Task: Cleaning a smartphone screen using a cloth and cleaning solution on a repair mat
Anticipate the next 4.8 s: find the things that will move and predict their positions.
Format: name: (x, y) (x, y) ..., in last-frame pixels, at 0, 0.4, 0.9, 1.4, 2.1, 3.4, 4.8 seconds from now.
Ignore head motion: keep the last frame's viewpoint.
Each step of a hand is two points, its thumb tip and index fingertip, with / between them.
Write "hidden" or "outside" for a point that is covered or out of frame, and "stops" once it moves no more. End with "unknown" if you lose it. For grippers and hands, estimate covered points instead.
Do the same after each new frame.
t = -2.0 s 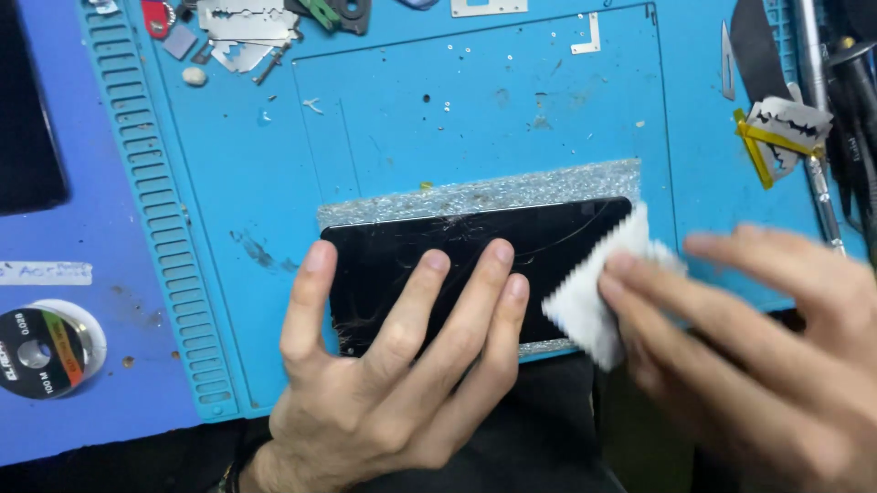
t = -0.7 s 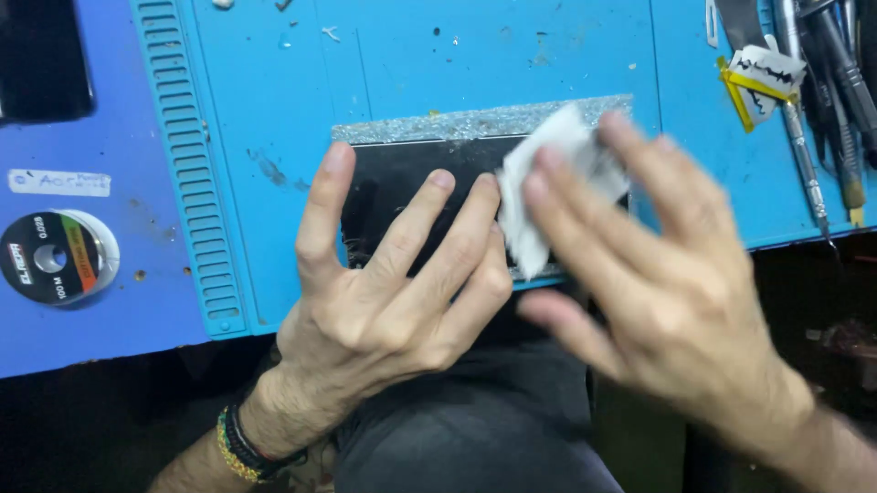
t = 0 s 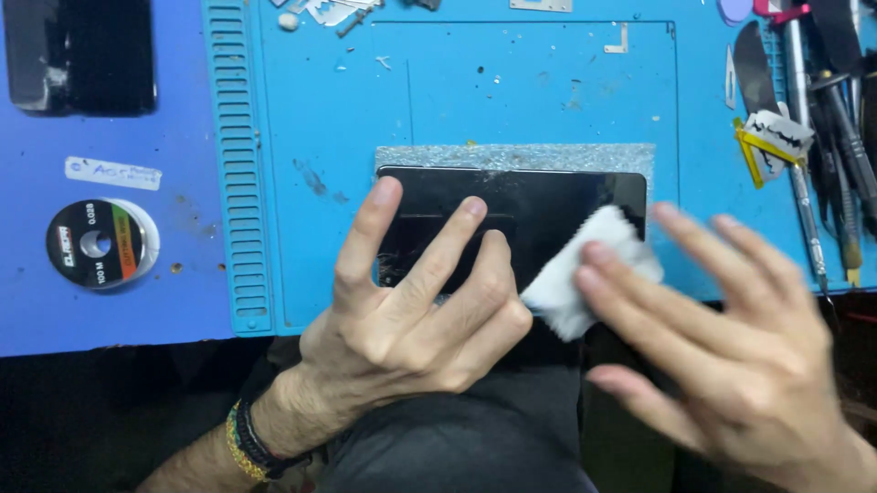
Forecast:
white cleaning cloth with zigzag edges: (589, 271) (605, 198) (520, 228) (491, 196) (542, 237) (619, 245) (579, 225)
left hand: (513, 275)/(497, 289) (493, 269)/(487, 296) (461, 288)/(468, 271) (461, 290)/(465, 267) (459, 284)/(461, 268) (451, 290)/(456, 300) (436, 299)/(441, 292)
right hand: (593, 352)/(590, 255) (582, 297)/(586, 207) (538, 313)/(515, 229) (513, 307)/(490, 207) (576, 370)/(538, 232) (654, 330)/(626, 240) (668, 286)/(618, 256)

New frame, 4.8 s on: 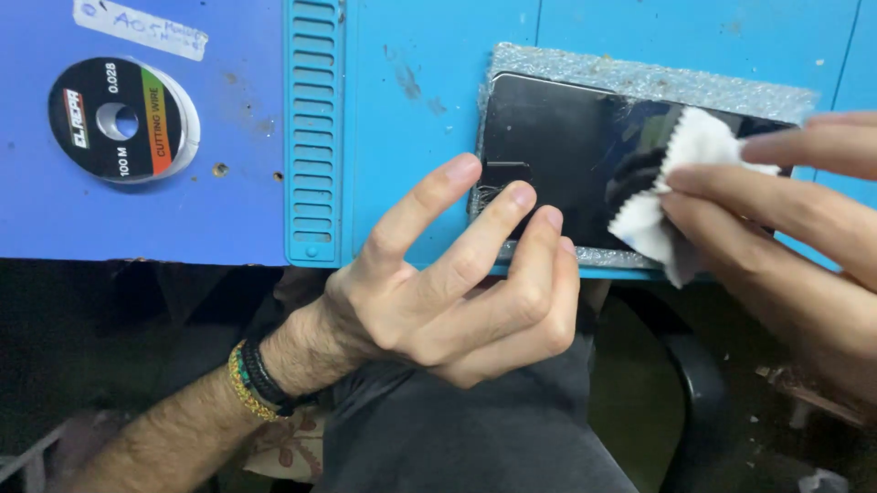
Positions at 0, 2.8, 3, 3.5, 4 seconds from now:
white cleaning cloth with zigzag edges: (685, 192) (755, 230) (652, 215) (662, 221) (731, 222)
left hand: (562, 260)/(560, 251) (577, 260)/(576, 262) (573, 280)/(576, 267) (560, 282)/(552, 281) (528, 273)/(563, 154)
right hand: (786, 273)/(735, 232) (777, 288)/(757, 228) (615, 343)/(612, 232) (632, 344)/(632, 221) (709, 325)/(722, 221)

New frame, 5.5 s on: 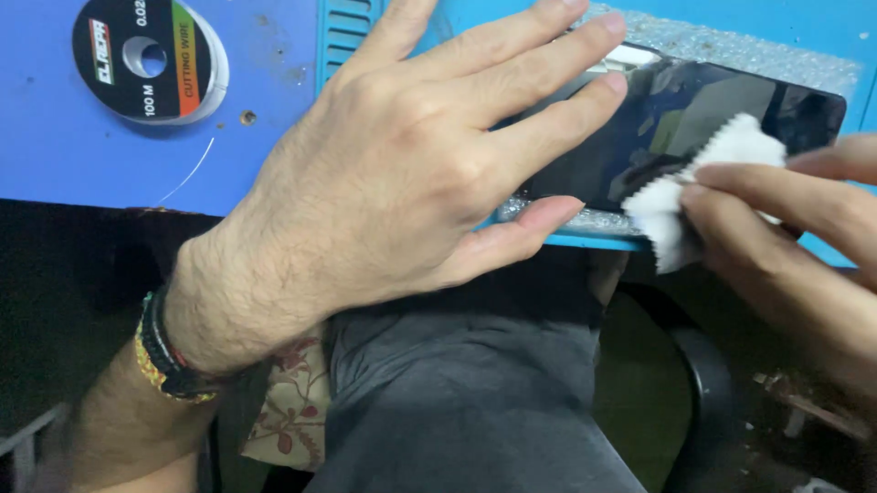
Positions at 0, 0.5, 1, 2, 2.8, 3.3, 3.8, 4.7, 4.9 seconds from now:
white cleaning cloth with zigzag edges: hidden hidden (784, 212) (844, 194) (855, 154) (768, 198) (760, 203) (750, 126) (785, 115)
left hand: (566, 193)/(606, 87) (580, 194)/(625, 89) (585, 197)/(638, 103) (617, 194)/(672, 106) (624, 191)/(688, 97) (622, 186)/(681, 95) (613, 186)/(675, 92) (613, 192)/(666, 78) (610, 220)/(666, 85)

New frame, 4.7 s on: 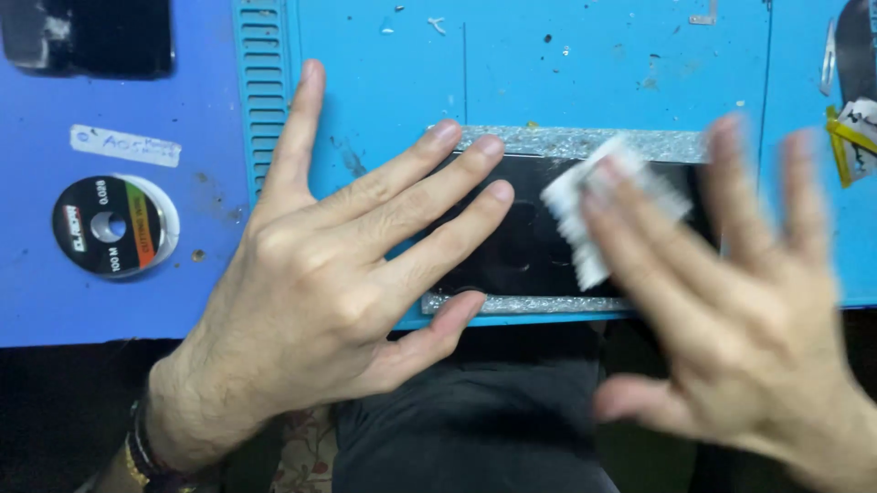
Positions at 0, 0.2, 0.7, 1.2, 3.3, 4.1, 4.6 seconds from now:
white cleaning cloth with zigzag edges: (610, 208) (634, 199) (577, 268) (461, 273) hidden (473, 242) (561, 238)
left hand: (489, 283)/(507, 191) (495, 304)/(508, 197) (462, 345)/(427, 177) (463, 341)/(421, 193) (476, 326)/(416, 197) (478, 353)/(411, 160) (489, 333)/(407, 139)
right hand: (600, 423)/(590, 199) (652, 378)/(646, 181) (583, 453)/(570, 274) (482, 447)/(450, 269) unknown

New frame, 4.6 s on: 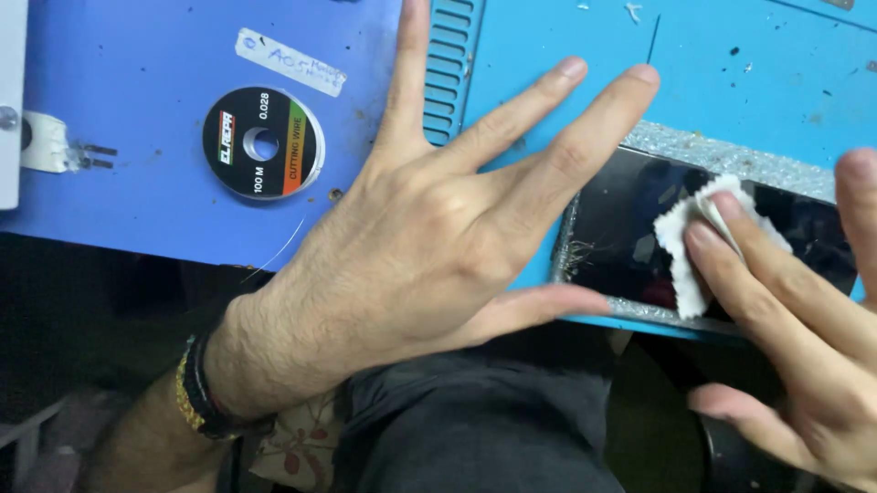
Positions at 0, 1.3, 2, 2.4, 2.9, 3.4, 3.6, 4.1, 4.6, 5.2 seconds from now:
white cleaning cloth with zigzag edges: (715, 240) (636, 225) (663, 273) (632, 191) (656, 246) (628, 225) (615, 193) (637, 196) stops
left hand: (620, 322)/(634, 102) (612, 283)/(641, 93) (597, 297)/(651, 74) (600, 313)/(607, 23) (605, 304)/(619, 52) (604, 296)/(614, 33) (608, 298)/(621, 35) (616, 300)/(622, 49) (613, 297)/(627, 54) (603, 297)/(615, 46)
right hand: (677, 424)/(679, 246) (646, 402)/(626, 217) (684, 443)/(642, 268) (636, 379)/(616, 197) (684, 355)/(648, 239) (644, 244)/(610, 214) (649, 247)/(612, 212) (641, 215)/(602, 197) (648, 238)/(604, 205) (664, 255)/(627, 218)

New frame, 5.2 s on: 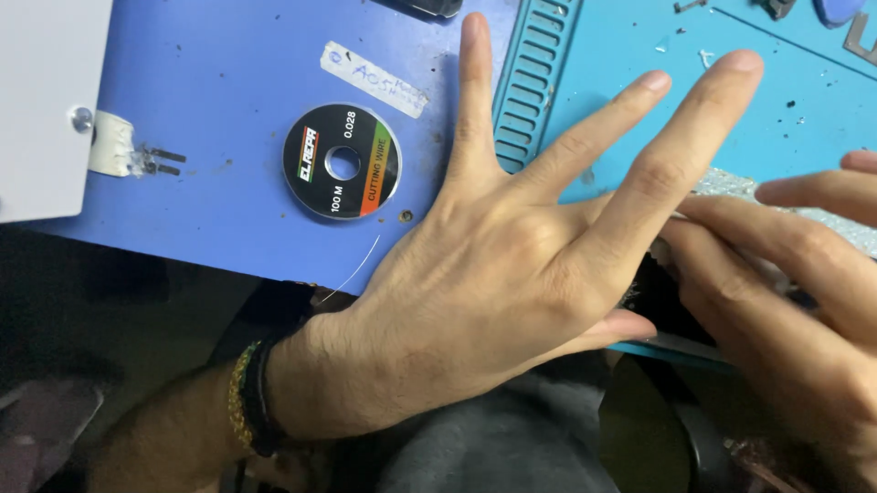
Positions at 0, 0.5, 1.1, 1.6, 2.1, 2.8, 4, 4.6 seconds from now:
white cleaning cloth with zigzag edges: (696, 246) (695, 246) (693, 246) (715, 235) (740, 327) (735, 301) (734, 307) (821, 328)
left hand: (647, 333)/(731, 115) (654, 331)/(744, 110) (637, 335)/(725, 150) (638, 341)/(721, 167) (649, 325)/(714, 153) (646, 356)/(720, 151) (682, 352)/(744, 151) (690, 352)/(736, 142)

